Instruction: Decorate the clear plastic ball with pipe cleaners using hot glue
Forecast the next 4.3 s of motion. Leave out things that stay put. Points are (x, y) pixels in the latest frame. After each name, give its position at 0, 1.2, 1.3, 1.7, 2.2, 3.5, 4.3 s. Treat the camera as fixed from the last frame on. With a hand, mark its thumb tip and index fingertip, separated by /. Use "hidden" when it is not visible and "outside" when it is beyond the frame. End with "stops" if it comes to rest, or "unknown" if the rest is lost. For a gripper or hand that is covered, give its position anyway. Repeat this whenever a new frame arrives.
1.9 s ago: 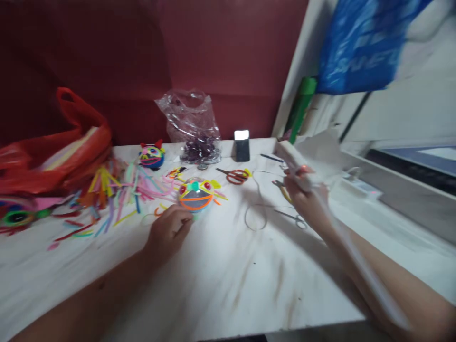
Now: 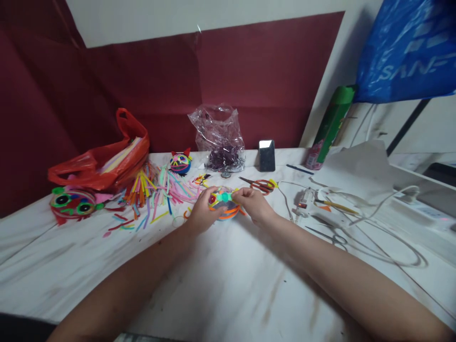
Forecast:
small mint green pipe cleaner piece: (225, 198) (223, 202) (224, 202) (222, 202) stops
left hand: (224, 207)/(219, 189) (223, 202)/(218, 192) (221, 202)/(217, 193) (216, 200)/(213, 192) (221, 209)/(217, 193) (220, 206)/(216, 195) (221, 205)/(216, 193)
right hand: (231, 196)/(236, 199) (233, 198)/(233, 195) (239, 190)/(238, 187) (239, 193)/(242, 197) (234, 203)/(232, 205) (231, 210)/(225, 210) (235, 198)/(234, 201)

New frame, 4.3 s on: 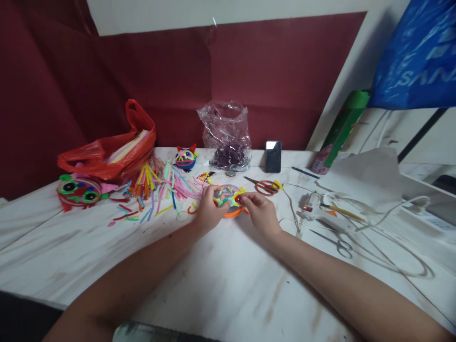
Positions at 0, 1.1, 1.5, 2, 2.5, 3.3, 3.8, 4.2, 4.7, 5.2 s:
small mint green pipe cleaner piece: (227, 202) (232, 194) (227, 194) (225, 191) (229, 198) (234, 209) (234, 209) (233, 210) (231, 218) (231, 215)
left hand: (226, 202)/(221, 190) (226, 209)/(215, 184) (227, 213)/(217, 186) (226, 208)/(216, 187) (228, 215)/(216, 186) (202, 183)/(202, 188) unknown
right hand: (241, 196)/(240, 199) (242, 192)/(237, 199) (246, 192)/(254, 195) (252, 189)/(255, 195) (248, 187)/(240, 192) (253, 185)/(257, 190) (257, 183)/(262, 194) (238, 201)/(237, 195) (233, 213)/(235, 191) (280, 168)/(284, 180)

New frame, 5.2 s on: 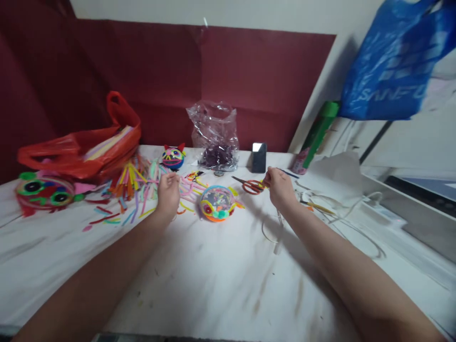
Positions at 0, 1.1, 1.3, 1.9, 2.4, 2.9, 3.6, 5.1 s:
clear plastic ball with pipe cleaner face: (217, 204) (216, 208) (216, 208) (219, 211) (217, 210) (218, 210) (224, 213) (223, 210)
small mint green pipe cleaner piece: (221, 215) (223, 222) (222, 219) (224, 217) (225, 216) (226, 216) (232, 221) (227, 220)
yellow pipe cleaner triangle: (233, 192) (231, 189) (232, 188) (215, 191) (211, 187) (210, 191) (220, 191) (214, 191)
right hand: (267, 169)/(270, 180) (230, 190)/(232, 189) (228, 188)/(230, 187) (216, 190)/(218, 193) (213, 215)/(215, 190) (219, 201)/(218, 191) (227, 195)/(230, 199) (243, 180)/(242, 181)

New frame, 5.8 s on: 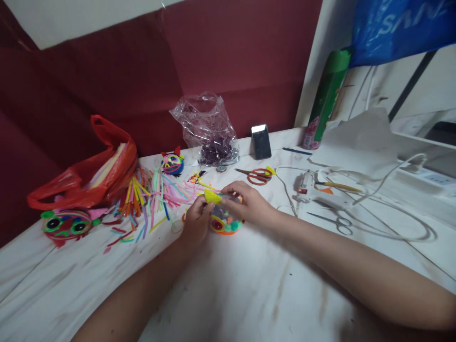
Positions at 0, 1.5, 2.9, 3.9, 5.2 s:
small mint green pipe cleaner piece: (232, 227) (220, 226) (221, 226) hidden hidden
yellow pipe cleaner triangle: (212, 197) (225, 193) (224, 194) (223, 194) (228, 189)
left hand: (214, 203)/(214, 202) (218, 216)/(215, 195) (217, 214)/(212, 193) (227, 224)/(219, 196) (232, 233)/(213, 192)
right hand: (223, 201)/(222, 198) (225, 198)/(228, 196) (224, 200)/(228, 198) (225, 198)/(228, 196) (229, 192)/(232, 193)

